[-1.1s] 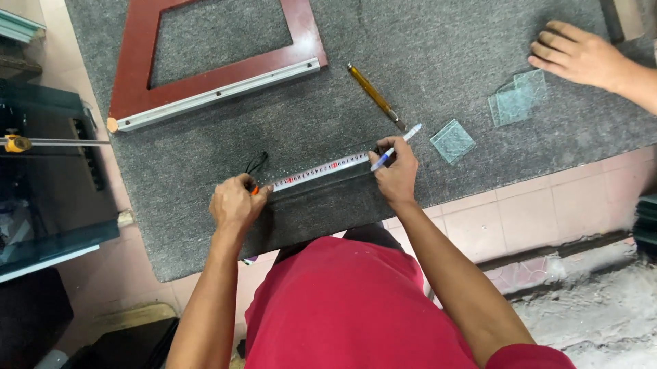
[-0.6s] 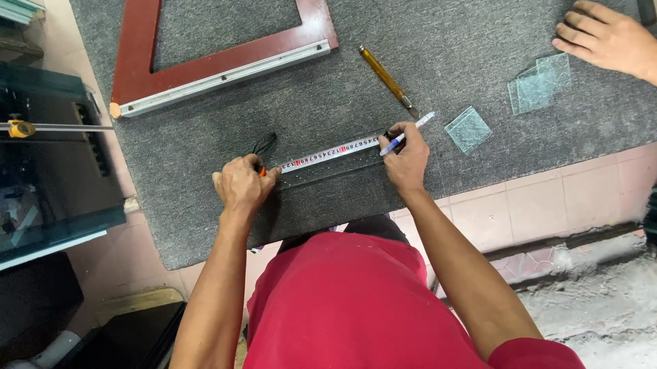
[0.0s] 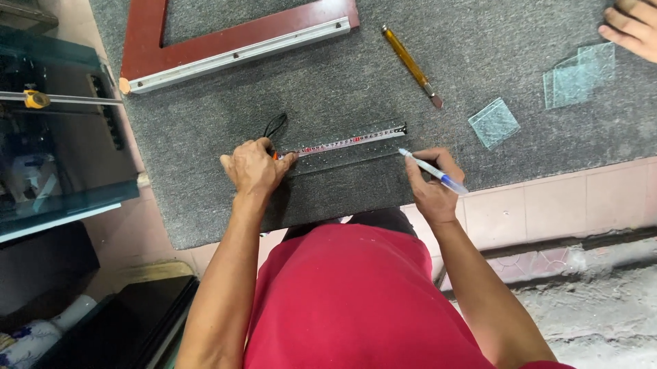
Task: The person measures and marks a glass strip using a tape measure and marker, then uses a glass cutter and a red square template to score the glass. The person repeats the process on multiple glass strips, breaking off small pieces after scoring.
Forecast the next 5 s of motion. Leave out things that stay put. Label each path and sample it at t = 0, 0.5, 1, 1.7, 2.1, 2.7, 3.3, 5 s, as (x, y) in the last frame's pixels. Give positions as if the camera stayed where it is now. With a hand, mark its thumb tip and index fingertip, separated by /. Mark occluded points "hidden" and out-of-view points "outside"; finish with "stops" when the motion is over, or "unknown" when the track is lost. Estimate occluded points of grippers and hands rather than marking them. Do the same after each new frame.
orange and black tape measure with wrist strap: (273, 154) (273, 156) (275, 156) (275, 156) (276, 157) (276, 155) (277, 154) outside
white and blue marker pen: (433, 171) (408, 171) (403, 170) (405, 170) (383, 175) (372, 174) (374, 175) outside
red square template with metal rail: (236, 36) (236, 36) (236, 36) (236, 36) (236, 36) (236, 36) (236, 36) outside
left hand: (293, 156)/(274, 154) (293, 156)/(274, 155) (292, 156)/(274, 155) (292, 156)/(274, 154) (292, 156)/(273, 154) (293, 155)/(274, 152) (293, 155)/(274, 152) (290, 56)/(249, 27)
right hand: (410, 155)/(415, 153) (387, 153)/(387, 151) (385, 150)/(385, 151) (385, 151)/(384, 150) (363, 158)/(362, 156) (351, 157)/(350, 156) (352, 158)/(351, 157) outside

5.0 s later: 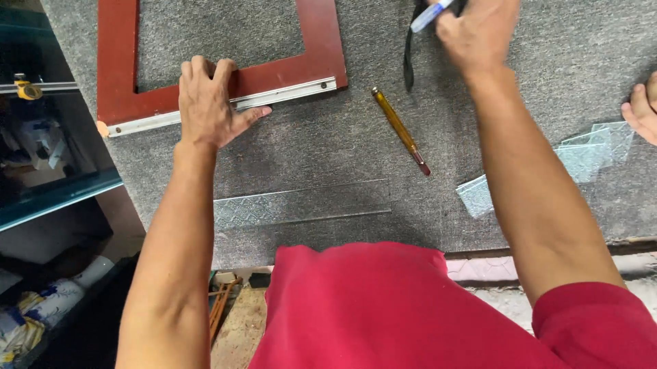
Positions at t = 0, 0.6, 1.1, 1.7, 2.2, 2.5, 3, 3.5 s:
orange and black tape measure with wrist strap: (429, 14) (415, 60) stops
white and blue marker pen: (433, 11) (504, 109) stops
amber-handled glass cutter: (400, 130) (391, 131) (400, 222) (380, 216) (380, 216) (419, 250) (420, 254) (374, 237)
red square template with metal rail: (221, 56) (248, 126) (250, 129) (251, 125) stops
left hand: (272, 108)/(228, 73) (280, 247)/(263, 222) (287, 242)/(268, 218) (287, 235)/(268, 212) (289, 233)/(269, 210) (287, 235)/(265, 198) stops
right hand: outside/(458, 5) (391, 153)/(399, 134) (373, 232)/(376, 227) (357, 225)/(357, 225) (359, 224)/(359, 224) (401, 237)/(389, 233) (400, 235)/(405, 230) (362, 218)/(364, 219)

